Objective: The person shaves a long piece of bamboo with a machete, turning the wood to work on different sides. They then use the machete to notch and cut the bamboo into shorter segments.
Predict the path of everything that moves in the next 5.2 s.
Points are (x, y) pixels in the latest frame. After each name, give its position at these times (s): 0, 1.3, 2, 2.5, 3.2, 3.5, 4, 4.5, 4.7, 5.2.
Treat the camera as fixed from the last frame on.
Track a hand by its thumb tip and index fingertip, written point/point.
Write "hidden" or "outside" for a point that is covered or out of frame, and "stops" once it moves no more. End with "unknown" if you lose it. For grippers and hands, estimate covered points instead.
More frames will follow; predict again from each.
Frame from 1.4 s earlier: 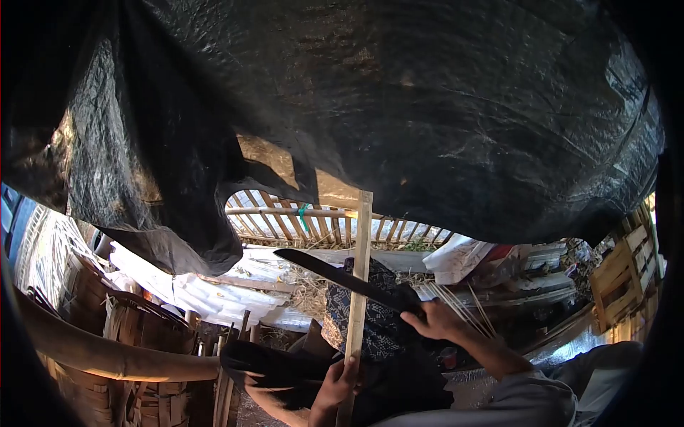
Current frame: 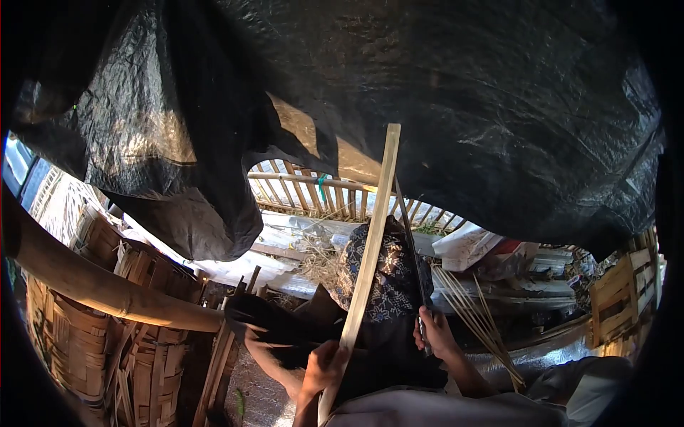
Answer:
long flat bamboo strip: (367, 267) (383, 251) (383, 240) (381, 231) (377, 234) (372, 242) (370, 238) (375, 239) (377, 226) (383, 224)
dark-bladed machete: (415, 262) hidden (375, 250) (347, 268) (365, 246) (366, 208) (336, 284) (362, 219) (351, 245) (353, 275)
left hand: (346, 351)/(346, 350) (365, 337)/(367, 343) (354, 320)/(364, 338) (364, 287)/(372, 298) (365, 302)/(372, 313) (359, 324)/(356, 329) (360, 293)/(366, 293) (372, 294)/(371, 295) (373, 291)/(365, 285) (372, 294)/(367, 291)

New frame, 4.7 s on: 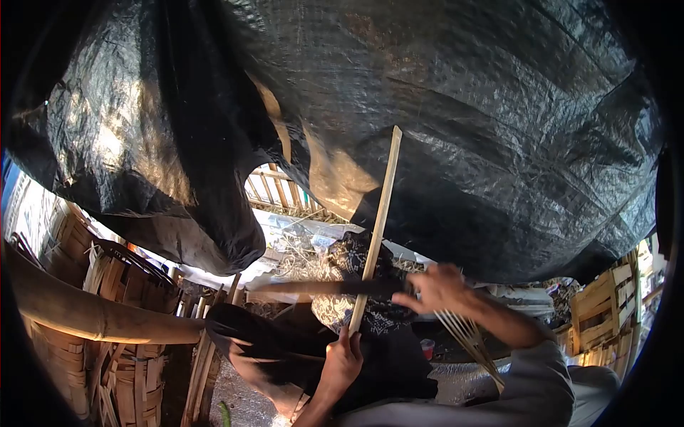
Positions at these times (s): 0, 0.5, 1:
dark-bladed machete: (340, 287) (340, 318) (342, 294)
left hand: (360, 336)/(352, 329) (359, 338)/(353, 335) (360, 344)/(353, 343)
right hand: (400, 291)/(420, 282) (399, 311)/(420, 296) (403, 303)/(418, 297)

